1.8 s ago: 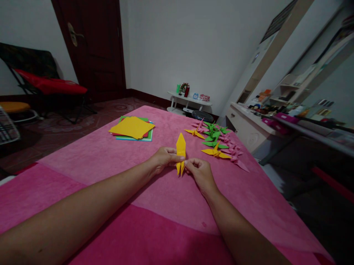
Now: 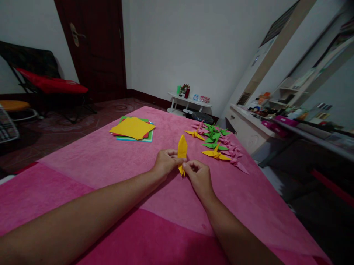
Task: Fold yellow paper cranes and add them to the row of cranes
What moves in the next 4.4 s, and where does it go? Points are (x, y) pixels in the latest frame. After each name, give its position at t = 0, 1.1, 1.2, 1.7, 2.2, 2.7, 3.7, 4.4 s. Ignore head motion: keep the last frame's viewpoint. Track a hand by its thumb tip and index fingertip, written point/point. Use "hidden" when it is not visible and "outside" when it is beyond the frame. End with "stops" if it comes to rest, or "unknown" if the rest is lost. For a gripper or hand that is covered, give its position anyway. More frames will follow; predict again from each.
partly folded yellow paper crane: (182, 154) (184, 160) (187, 159) (188, 162) (185, 165) (187, 164) (186, 165) (188, 162)
left hand: (188, 160)/(184, 156) (189, 157)/(187, 159) (189, 155)/(187, 157) (188, 153)/(188, 156) (186, 152)/(186, 157) (190, 157)/(191, 161) (191, 159)/(195, 161) (190, 156)/(191, 157)
right hand: (185, 164)/(184, 169) (187, 163)/(187, 173) (189, 162)/(187, 170) (190, 160)/(190, 165) (189, 161)/(189, 166) (190, 161)/(190, 166) (195, 156)/(196, 161) (193, 156)/(192, 160)

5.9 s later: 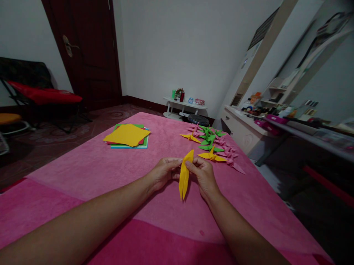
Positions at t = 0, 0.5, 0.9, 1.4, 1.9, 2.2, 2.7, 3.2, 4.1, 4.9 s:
partly folded yellow paper crane: (185, 172) (184, 173) (185, 174) (185, 173) (186, 172) (181, 168) (181, 170) (186, 158) (181, 161) (197, 167)
left hand: (183, 161)/(187, 164) (183, 161)/(188, 164) (183, 162)/(187, 165) (184, 162)/(188, 165) (187, 164)/(189, 167) (184, 161)/(186, 165) (184, 161)/(185, 166) (184, 163)/(185, 161) (180, 159)/(180, 165) unknown
right hand: (187, 163)/(188, 166) (187, 163)/(190, 168) (187, 164)/(189, 168) (188, 163)/(190, 168) (187, 163)/(188, 167) (189, 160)/(185, 165) (189, 161)/(188, 167) (194, 159)/(196, 159) (183, 164)/(177, 174) (208, 155)/(212, 162)

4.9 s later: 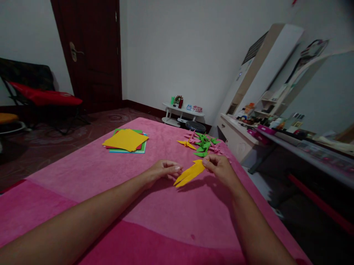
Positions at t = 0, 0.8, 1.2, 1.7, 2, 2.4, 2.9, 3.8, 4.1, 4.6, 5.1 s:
partly folded yellow paper crane: (191, 173) (180, 173) (181, 173) (180, 173) (180, 173) stops
right hand: (202, 162)/(205, 168) (183, 169)/(185, 168) (184, 168)/(187, 168) (183, 172)/(182, 169) (183, 171)/(181, 170) (181, 172)/(182, 170) (180, 169)/(181, 173) (180, 172)/(181, 176) (180, 172)/(182, 176) (180, 172)/(183, 173) (179, 173)/(183, 170)

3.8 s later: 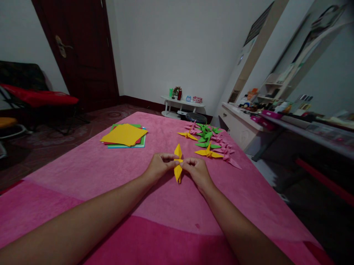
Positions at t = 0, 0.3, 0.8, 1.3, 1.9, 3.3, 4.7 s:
partly folded yellow paper crane: (178, 163) (178, 164) (179, 163) (178, 163) (179, 164) (185, 155) (184, 160)
left hand: (182, 162)/(180, 158) (181, 163)/(180, 158) (180, 163)/(178, 157) (180, 163)/(175, 158) (180, 165)/(175, 159) (182, 161)/(182, 165) (181, 157)/(185, 160)
right hand: (181, 163)/(183, 167) (181, 163)/(184, 167) (180, 163)/(184, 164) (179, 164)/(184, 161) (183, 162)/(184, 165) (186, 158)/(187, 162) (186, 160)/(189, 164)

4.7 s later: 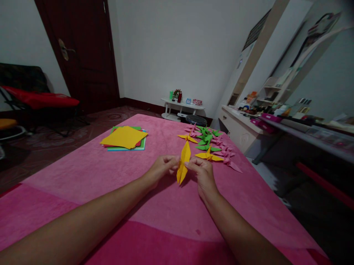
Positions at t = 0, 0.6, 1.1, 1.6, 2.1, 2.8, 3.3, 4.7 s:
partly folded yellow paper crane: (184, 163) (181, 167) (181, 166) (180, 167) (179, 175) (180, 177) (179, 175) (180, 179)
left hand: (181, 160)/(185, 164) (181, 166)/(180, 165) (180, 167)/(179, 164) (181, 168)/(180, 166) (179, 168)/(179, 166) (180, 167)/(179, 169) (180, 168)/(179, 167) (177, 171)/(181, 171)
right hand: (186, 163)/(189, 168) (182, 164)/(184, 168) (184, 164)/(183, 168) (182, 167)/(183, 162) (184, 168)/(182, 165) (186, 169)/(179, 170) (184, 169)/(180, 164) (184, 171)/(180, 169)

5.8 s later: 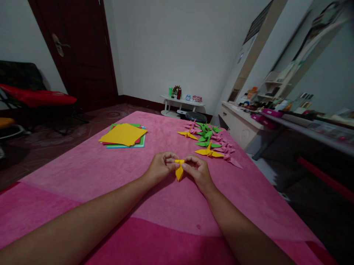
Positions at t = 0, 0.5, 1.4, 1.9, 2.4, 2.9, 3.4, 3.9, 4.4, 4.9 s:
partly folded yellow paper crane: (179, 170) (180, 170) (179, 172) (178, 175) (180, 160) (182, 162) (178, 160) (181, 142) (177, 145) (180, 147)
left hand: (182, 165)/(179, 162) (183, 164)/(182, 163) (180, 163)/(181, 165) (182, 163)/(181, 168) (179, 161)/(177, 156) (179, 158)/(178, 162) (174, 150)/(171, 159) (186, 143)/(182, 150) (183, 144)/(180, 149) (173, 137)/(180, 148)
right hand: (183, 164)/(183, 163) (184, 163)/(184, 165) (181, 164)/(182, 166) (183, 164)/(184, 169) (187, 160)/(188, 167) (187, 160)/(189, 166) (182, 162)/(185, 168) (185, 146)/(185, 153) (183, 151)/(182, 161) (184, 151)/(183, 157)

